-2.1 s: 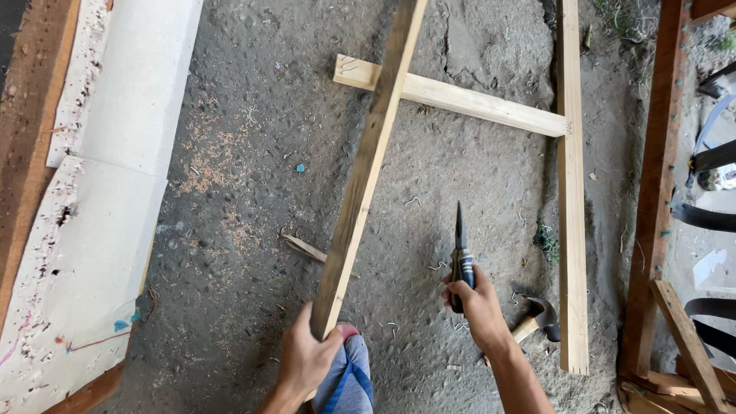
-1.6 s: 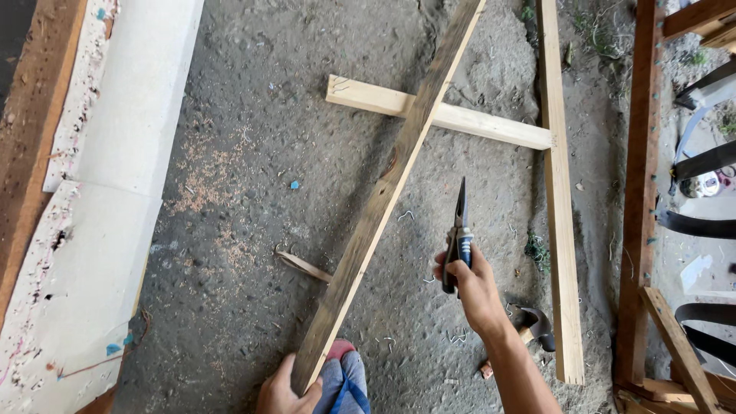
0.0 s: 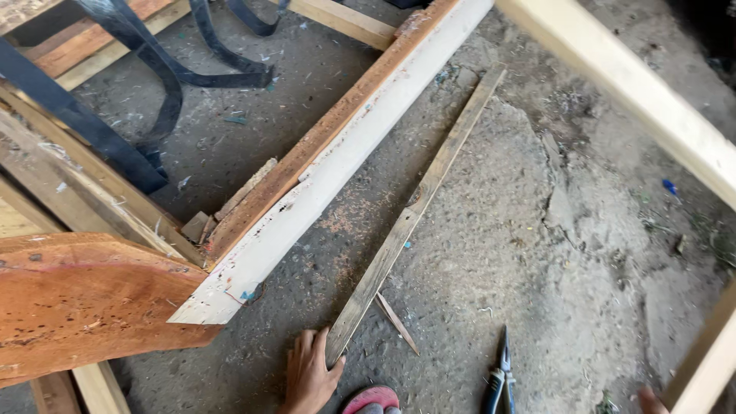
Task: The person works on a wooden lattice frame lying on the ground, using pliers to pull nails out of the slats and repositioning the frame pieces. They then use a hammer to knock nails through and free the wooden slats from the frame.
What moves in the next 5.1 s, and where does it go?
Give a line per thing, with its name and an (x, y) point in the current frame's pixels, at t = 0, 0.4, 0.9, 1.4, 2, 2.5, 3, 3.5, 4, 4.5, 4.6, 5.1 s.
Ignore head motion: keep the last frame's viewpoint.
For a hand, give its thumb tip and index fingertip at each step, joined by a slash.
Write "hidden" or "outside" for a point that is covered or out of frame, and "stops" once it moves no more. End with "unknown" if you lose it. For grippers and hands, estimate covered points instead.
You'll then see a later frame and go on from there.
long wooden slat: (412, 214) (413, 225) (413, 225) (413, 225) (413, 225) (413, 225) (404, 234) (396, 254) (405, 293) (422, 299) (417, 302) (421, 338)
T-shaped wooden frame piece: (696, 149) outside (732, 224) outside (653, 300) stops
claw hammer with wooden handle: outside outside outside outside outside outside outside outside outside (543, 410) (543, 407) (561, 352)
left hand: (342, 360)/(324, 327) (403, 362)/(395, 334) outside/(443, 390) (448, 399)/(450, 373) outside outside (398, 280)/(387, 242) (401, 273)/(395, 256) (341, 376)/(347, 346) (353, 363)/(351, 327) (383, 341)/(378, 310) (389, 368)/(389, 344)
right hand: (621, 375)/(645, 390) (596, 375)/(610, 379) (582, 380)/(594, 389) outside (631, 386)/(679, 374) outside outside outside outside outside outside (531, 387)/(541, 377)

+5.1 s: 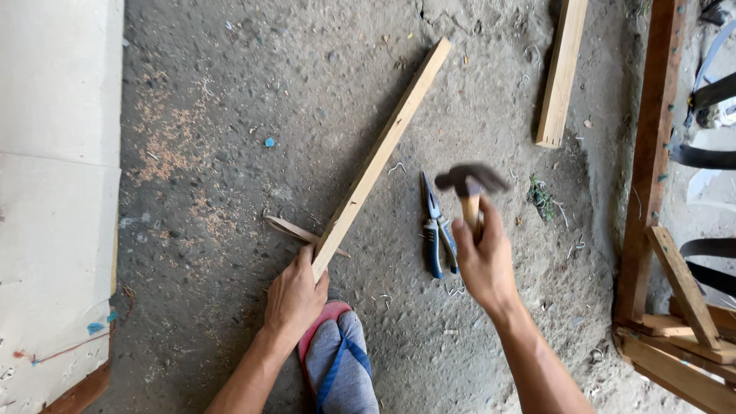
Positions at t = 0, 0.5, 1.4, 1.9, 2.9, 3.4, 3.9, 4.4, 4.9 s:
long wooden slat: (338, 228) (336, 227) (334, 229) (332, 233) (345, 247) (339, 251) (340, 240) (345, 226) (338, 218)
claw hammer with wooden handle: (470, 202) (422, 106) (422, 103) (455, 80) (498, 123) (510, 140) (530, 153) (432, 205) (438, 188)
left hand: (325, 269)/(313, 247) (327, 270)/(314, 249) (323, 266)/(310, 265) (324, 267)/(312, 268) (330, 294)/(319, 283) (312, 303)/(299, 294) (336, 297)/(322, 272) (343, 270)/(336, 260) (331, 263)/(326, 251)
right hand: (461, 216)/(469, 198) (430, 132)/(434, 123) (423, 134)/(431, 145) (451, 127)/(449, 130) (485, 149)/(473, 153) (473, 150)/(453, 158) (477, 182)/(472, 172) (438, 218)/(433, 207) (426, 199)/(428, 188)

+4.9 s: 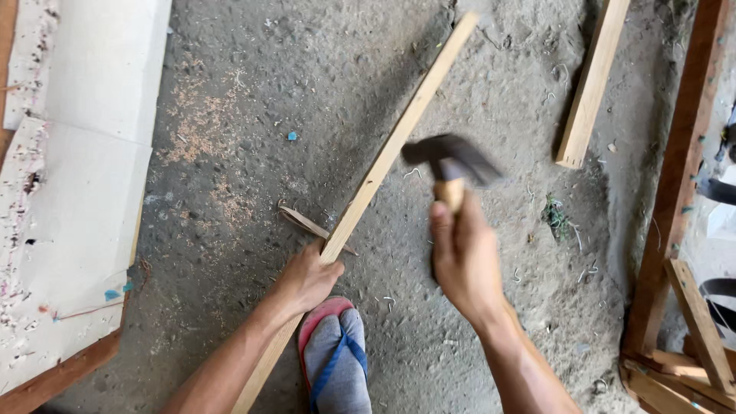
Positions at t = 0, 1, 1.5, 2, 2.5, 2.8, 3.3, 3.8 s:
long wooden slat: (351, 216) (341, 222) (345, 206) (347, 220) (359, 223) (365, 227) (362, 210) (355, 211)
claw hammer with wooden handle: (450, 184) (443, 155) (443, 157) (420, 166) (624, 163) (472, 151) (498, 149) (492, 152)
left hand: (340, 261)/(336, 249) (327, 264)/(325, 250) (338, 245)/(338, 233) (352, 268)/(350, 255) (352, 280)/(348, 278) (361, 285)/(359, 282) (354, 278)/(349, 279) (344, 273)/(339, 278)
right hand: (440, 205)/(443, 194) (443, 167)/(429, 161) (429, 191)/(431, 174) (416, 190)/(427, 191) (516, 206)/(509, 189) (464, 194)/(456, 190) (490, 183)/(471, 181) (468, 192)/(465, 182)

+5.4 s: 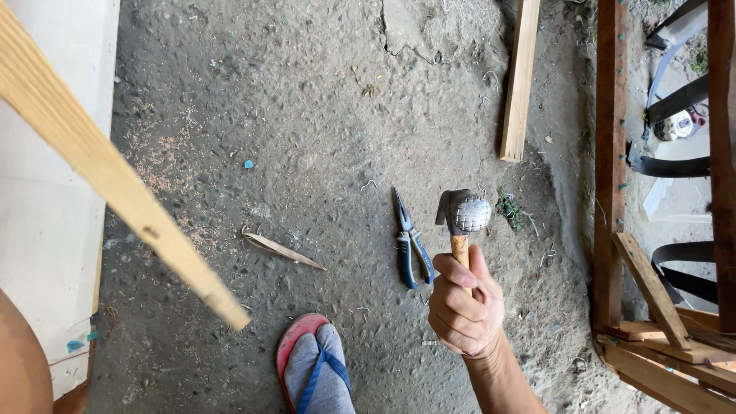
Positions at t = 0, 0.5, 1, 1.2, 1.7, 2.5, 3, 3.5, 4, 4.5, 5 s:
long wooden slat: (81, 144) (199, 59) (251, 43) (261, 45) (306, 140) (351, 186) (339, 188) (343, 204) (345, 198) (351, 201) (350, 193)
claw hammer with wooden handle: (461, 239) (501, 223) (496, 216) (510, 189) (454, 177) (412, 172) (393, 144) (416, 140) (423, 83) (426, 99) (415, 108)
left hand: outside outside outside outside (331, 131)/(317, 117) (390, 286)/(386, 266) (332, 284)/(310, 254) (327, 293)/(322, 273) (319, 294)/(313, 279) (326, 299)/(318, 283) (348, 228)/(332, 195)
right hand: (476, 245)/(474, 283) (520, 240)/(502, 262) (490, 231)/(466, 224) (500, 205)/(479, 201) (437, 171)/(413, 177) (366, 168)/(384, 175) (347, 154)/(361, 155) (403, 160)/(403, 174) (417, 108)/(430, 82) (422, 121)/(426, 134) (408, 123)/(418, 133)

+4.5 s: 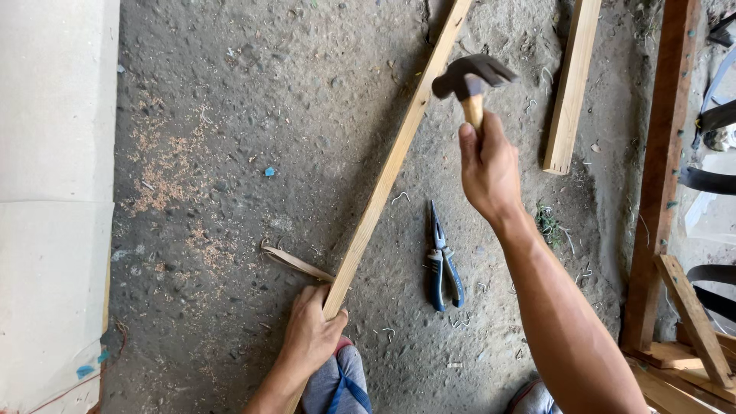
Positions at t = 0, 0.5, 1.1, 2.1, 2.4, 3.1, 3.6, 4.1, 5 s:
long wooden slat: (375, 205) (377, 199) (378, 205) (386, 213) (392, 209) (393, 214) (399, 216) stops
claw hammer with wooden handle: (471, 101) (458, 110) (459, 118) (482, 118) (488, 113) (496, 140) (504, 142) (488, 163) outside
left hand: (347, 310)/(338, 292) (373, 237)/(357, 201) (384, 235)/(378, 240) (394, 247)/(387, 248) (400, 232)/(391, 255) (401, 232)/(387, 255) (401, 233)/(391, 263) (400, 236)/(383, 265) (389, 238)/(387, 273)
right hand: (466, 127)/(467, 140) (448, 128)/(458, 138) (455, 140)/(458, 142) (481, 137)/(486, 142) (483, 132)/(493, 144) (492, 156)/(494, 168) (497, 160)/(494, 173) (482, 180)/(490, 190) outside/(715, 129)

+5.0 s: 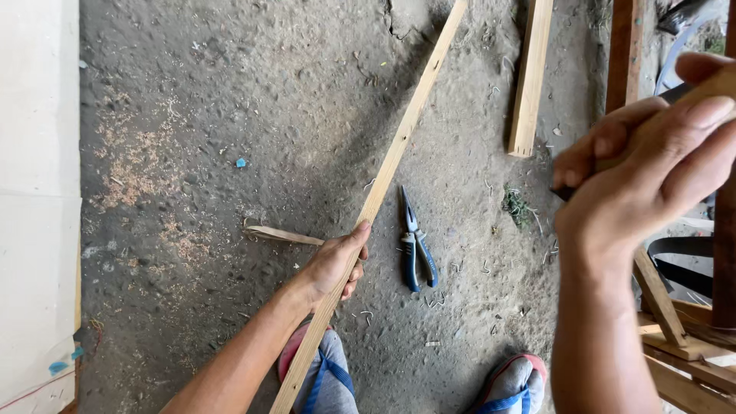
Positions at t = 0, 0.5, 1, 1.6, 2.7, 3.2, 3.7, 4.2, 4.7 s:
long wooden slat: (370, 207) (371, 210) (356, 216) (349, 221) (355, 217) (347, 215) (352, 219) (350, 225) (343, 226)
claw hammer with wooden handle: (684, 103) (663, 76) (528, 136) (434, 96) (550, 88) (452, 88) (457, 85) (465, 87) (509, 36)
left hand: (362, 223)/(362, 258) (362, 227)/(362, 261) (345, 248)/(347, 274) (328, 274)/(332, 304) (335, 270)/(335, 298) (324, 269)/(325, 299) (329, 275)/(330, 304) (325, 282)/(329, 313) (321, 280)/(324, 306)
right hand: (674, 133)/(634, 95) (604, 120)/(576, 110) (513, 154)/(505, 162) (433, 114)/(436, 123) outside/(560, 6) (488, 68)/(465, 96) (469, 90)/(451, 103) (473, 96)/(456, 108) (489, 55)/(475, 65)

